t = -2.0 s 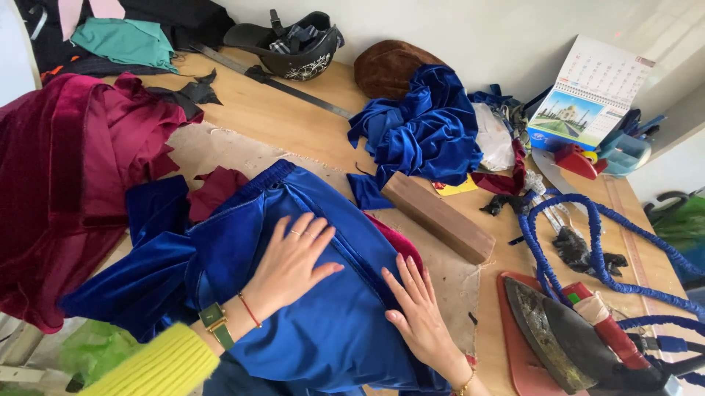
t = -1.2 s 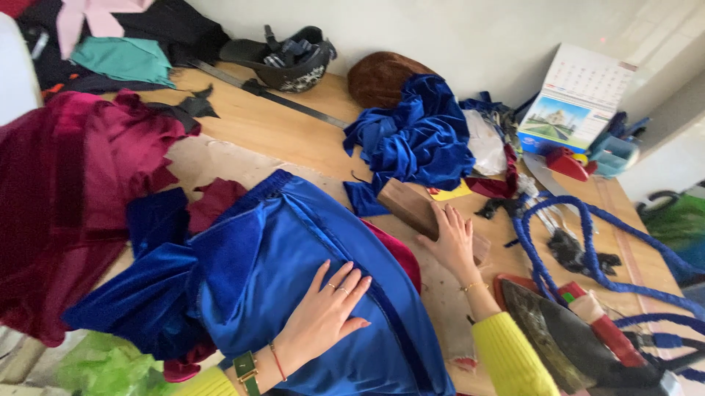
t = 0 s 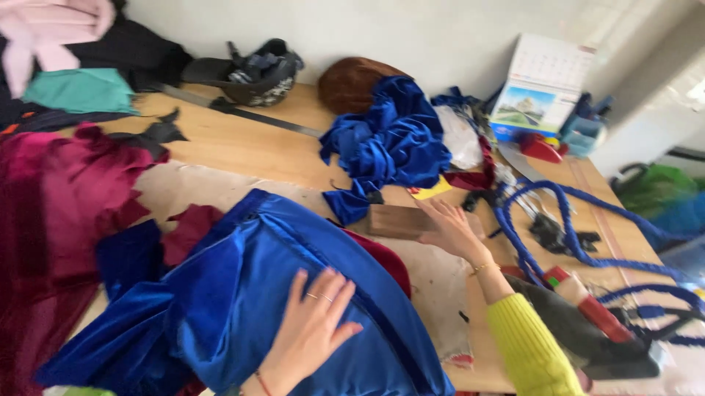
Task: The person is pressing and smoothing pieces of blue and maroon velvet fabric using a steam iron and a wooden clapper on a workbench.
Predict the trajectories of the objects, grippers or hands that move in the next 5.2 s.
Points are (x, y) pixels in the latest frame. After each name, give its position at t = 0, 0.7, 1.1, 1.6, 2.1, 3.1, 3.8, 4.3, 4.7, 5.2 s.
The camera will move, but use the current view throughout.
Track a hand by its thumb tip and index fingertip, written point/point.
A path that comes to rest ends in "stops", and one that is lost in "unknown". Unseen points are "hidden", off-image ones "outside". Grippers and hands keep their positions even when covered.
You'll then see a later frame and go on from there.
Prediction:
maroon fabric strip: (477, 177) (481, 161) (504, 143) outside outside (350, 294) (334, 280) (353, 295) stops
steam iron: (578, 330) (578, 330) (578, 330) (578, 330) (578, 330) (578, 330) (578, 330) (578, 330) (559, 331) (542, 339)
left hand: (362, 326)/(352, 286) (345, 304)/(323, 262) (343, 298)/(326, 259) (473, 394)/(464, 341) (333, 365)/(340, 350) (290, 235)/(293, 221) (327, 275)/(301, 239) (351, 310)/(331, 267) (361, 331)/(351, 286) (319, 279)/(307, 247)
right hand: (420, 239)/(416, 200) (458, 181)/(460, 182) (524, 121)/(526, 118) (453, 368)/(442, 354) outside (380, 309)/(375, 278) (331, 333)/(328, 280) (412, 363)/(403, 308) (552, 298)/(578, 275) (532, 292)/(539, 262)

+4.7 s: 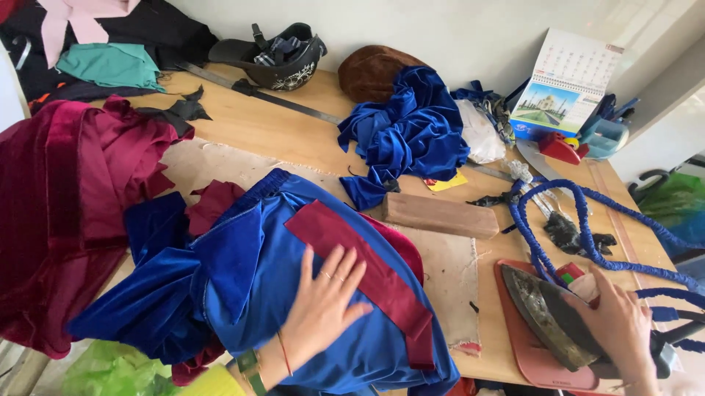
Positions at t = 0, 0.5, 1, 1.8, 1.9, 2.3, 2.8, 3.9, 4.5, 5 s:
blue velvet garment: (281, 280) (281, 280) (273, 297) (271, 288) (271, 282) (276, 279) (272, 284) (283, 281) (277, 277) (277, 277)
maroon fabric strip: (374, 273) (374, 273) (374, 273) (374, 273) (374, 273) (374, 273) (374, 273) (369, 268) (415, 326) (441, 222)
steam iron: (567, 321) (552, 325) (373, 288) (367, 287) (364, 276) (341, 241) (372, 280) (539, 338) (581, 331) (566, 320)
left hand: (373, 306)/(366, 263) (334, 255)/(324, 225) (307, 232)/(300, 216) (267, 183)/(257, 182) (268, 180)/(259, 179) (263, 183)/(254, 183) (268, 184)/(255, 175) (309, 207)/(297, 202) (405, 278)/(411, 277) (379, 310)/(369, 258)
right hand: (561, 291)/(590, 270) (544, 282)/(552, 254) (357, 239)/(369, 222) (343, 233)/(367, 220) (339, 229)/(364, 219) (318, 194)/(342, 188) (347, 230)/(372, 226) (541, 285)/(545, 296) (504, 287)/(509, 273) (481, 190)/(463, 169)

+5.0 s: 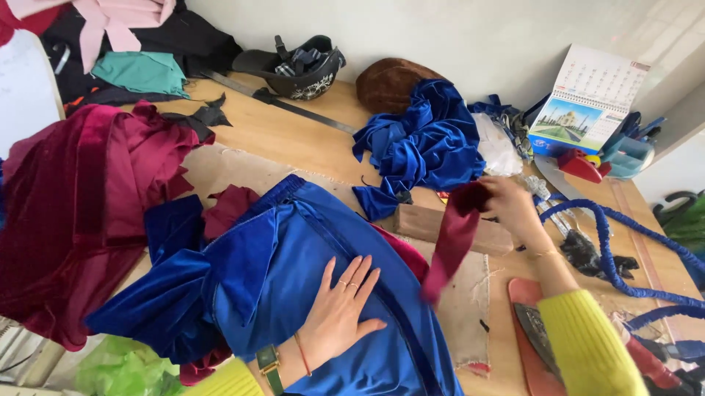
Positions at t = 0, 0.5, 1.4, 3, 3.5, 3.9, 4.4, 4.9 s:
blue velvet garment: (286, 284) (296, 282) (249, 262) (312, 309) (317, 306) (321, 307) (325, 310) (316, 305)
left hand: (387, 324)/(378, 270) (298, 198)/(286, 181) (115, 129)/(133, 121) (323, 194)/(324, 177) (353, 204)/(325, 208) (363, 215)/(353, 214) (363, 215)/(367, 216) (376, 315)/(378, 268)
right hand: (495, 206)/(477, 184) (394, 270)/(394, 244) (521, 362)/(498, 322) unknown

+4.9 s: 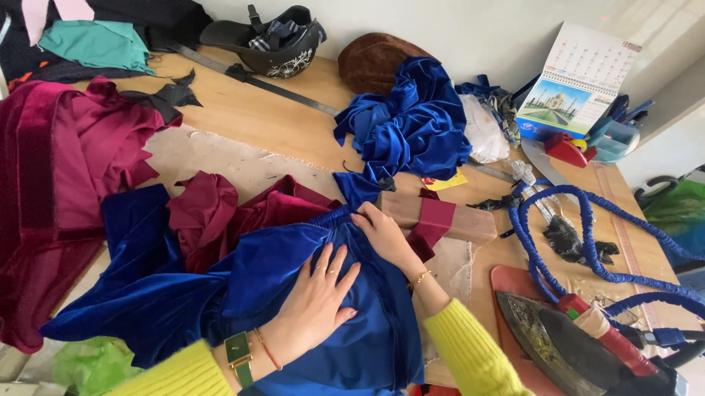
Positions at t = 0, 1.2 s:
maroon fabric strip: (431, 223) (424, 253)
left hand: (355, 311)/(358, 263) (384, 272)/(393, 248)
right hand: (353, 215)/(362, 223) (430, 274)/(427, 271)

